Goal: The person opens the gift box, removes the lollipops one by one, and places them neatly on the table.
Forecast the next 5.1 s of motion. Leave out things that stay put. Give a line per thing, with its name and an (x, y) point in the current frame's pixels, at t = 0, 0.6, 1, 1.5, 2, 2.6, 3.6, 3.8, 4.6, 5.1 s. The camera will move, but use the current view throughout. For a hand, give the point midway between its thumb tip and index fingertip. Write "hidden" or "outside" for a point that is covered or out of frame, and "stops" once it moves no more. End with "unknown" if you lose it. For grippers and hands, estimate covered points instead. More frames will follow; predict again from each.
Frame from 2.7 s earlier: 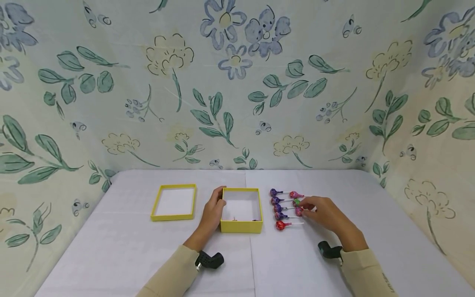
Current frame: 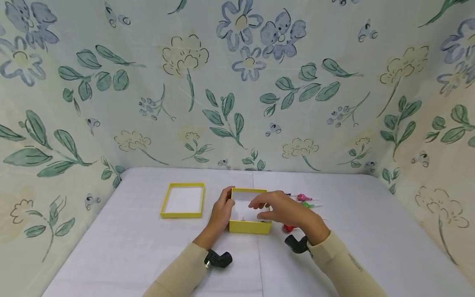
red lollipop: hidden hidden hidden (240, 219) (240, 217) (240, 216) (249, 205) (253, 203) (274, 204) (287, 205)
right hand: (256, 215) (250, 218) (247, 221) (245, 222) (244, 221) (242, 220) (250, 209) (255, 207) (277, 207) (291, 209)

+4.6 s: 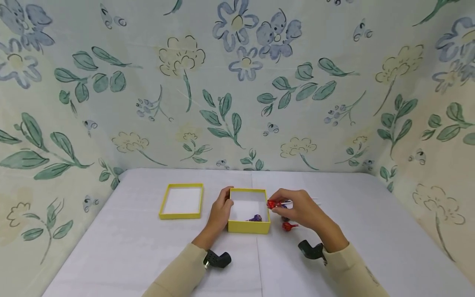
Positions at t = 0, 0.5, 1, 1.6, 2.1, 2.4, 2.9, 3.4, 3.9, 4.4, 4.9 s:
red lollipop: (272, 204) (285, 205) (295, 207) (308, 207) (310, 212) (311, 216) stops
right hand: (274, 207) (288, 209) (296, 211) (309, 211) (314, 215) (313, 219) (313, 222) (313, 223) (314, 221) (316, 219) (310, 216)

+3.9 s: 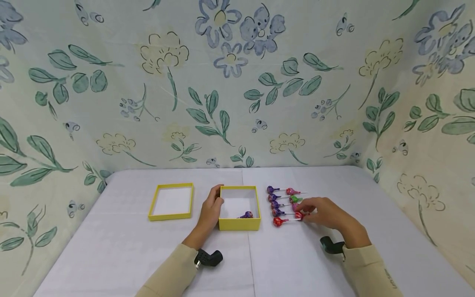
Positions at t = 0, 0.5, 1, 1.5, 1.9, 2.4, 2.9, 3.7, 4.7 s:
right hand: (304, 215) (305, 213) (299, 210) (283, 209) (267, 204) (252, 206) (247, 211) (245, 219) (245, 216)

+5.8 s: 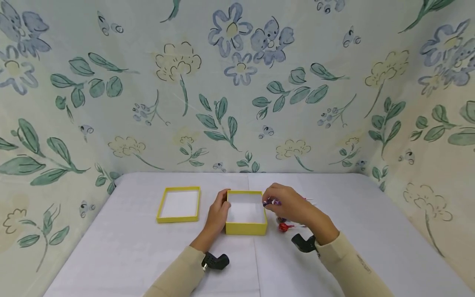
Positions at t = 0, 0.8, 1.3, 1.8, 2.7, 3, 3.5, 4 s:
purple lollipop: (273, 201) (288, 212) (301, 213) (304, 215) (306, 224) (307, 225) stops
right hand: (268, 208) (294, 217) (304, 213) (308, 216) (310, 226) (309, 228) stops

